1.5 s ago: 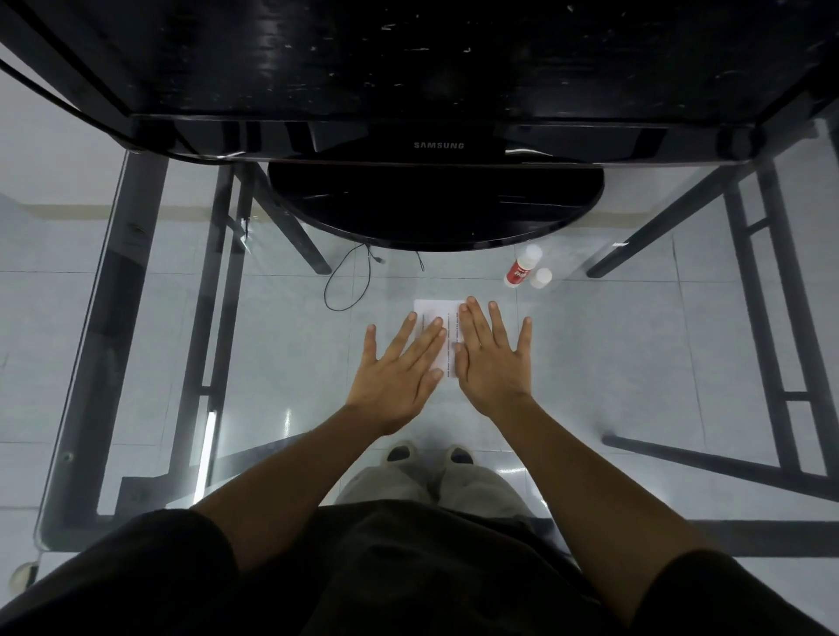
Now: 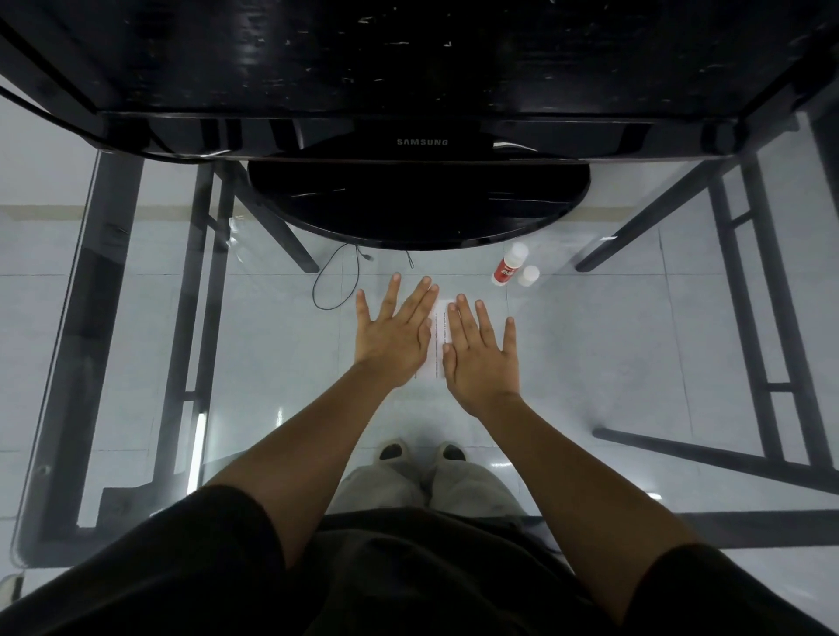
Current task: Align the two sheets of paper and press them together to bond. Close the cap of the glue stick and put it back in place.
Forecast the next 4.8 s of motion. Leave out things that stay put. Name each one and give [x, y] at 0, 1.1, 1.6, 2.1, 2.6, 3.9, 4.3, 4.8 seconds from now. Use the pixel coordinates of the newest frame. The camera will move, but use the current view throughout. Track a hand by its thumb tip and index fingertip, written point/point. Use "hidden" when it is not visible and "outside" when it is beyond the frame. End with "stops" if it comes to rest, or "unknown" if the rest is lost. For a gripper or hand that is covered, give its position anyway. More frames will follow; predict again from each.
red and white glue stick: [509, 264] [509, 264] [509, 264] [509, 264] [509, 264] [475, 249] [506, 265] [517, 258]
left hand: [429, 321]/[428, 280] [418, 342]/[396, 302] [416, 342]/[398, 301] [412, 323]/[392, 288] [480, 292]/[463, 259] [473, 264]/[462, 244] [502, 277]/[488, 274] [487, 284]/[484, 284]
right hand: [442, 343]/[457, 299] [441, 343]/[462, 300] [441, 342]/[459, 300] [456, 341]/[474, 301] [532, 315]/[551, 295] [538, 303]/[559, 282] [523, 252]/[505, 259] [537, 244]/[513, 252]

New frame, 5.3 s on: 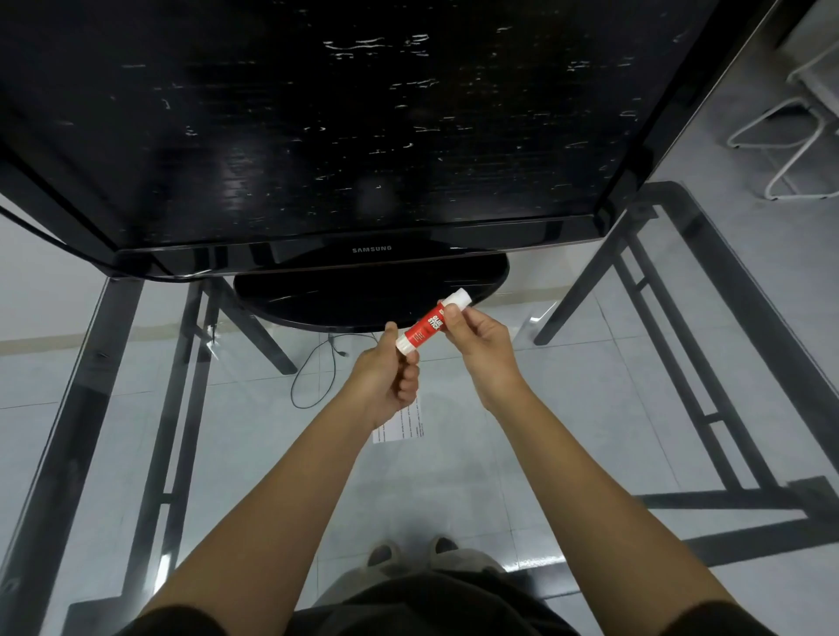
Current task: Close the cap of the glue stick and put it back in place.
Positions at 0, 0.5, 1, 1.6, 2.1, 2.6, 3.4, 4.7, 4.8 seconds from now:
red and white glue stick: [431, 323] [425, 318] [427, 315] [438, 308] [437, 318] [431, 322] [412, 316] [419, 331] [427, 332]
white glue stick cap: hidden hidden hidden hidden hidden hidden [480, 345] [443, 308] [453, 310]
left hand: [400, 326]/[421, 358] [398, 324]/[415, 357] [400, 323]/[412, 353] [407, 305]/[428, 339] [411, 324]/[431, 344] [437, 335]/[417, 318] [413, 337]/[396, 319] [420, 350]/[407, 328] [427, 348]/[414, 324]
right hand: [444, 307]/[433, 310] [438, 302]/[426, 304] [441, 298]/[427, 299] [453, 294]/[434, 295] [454, 304]/[437, 304] [448, 303]/[435, 306] [471, 346]/[471, 332] [437, 318]/[435, 304] [435, 321]/[429, 316]

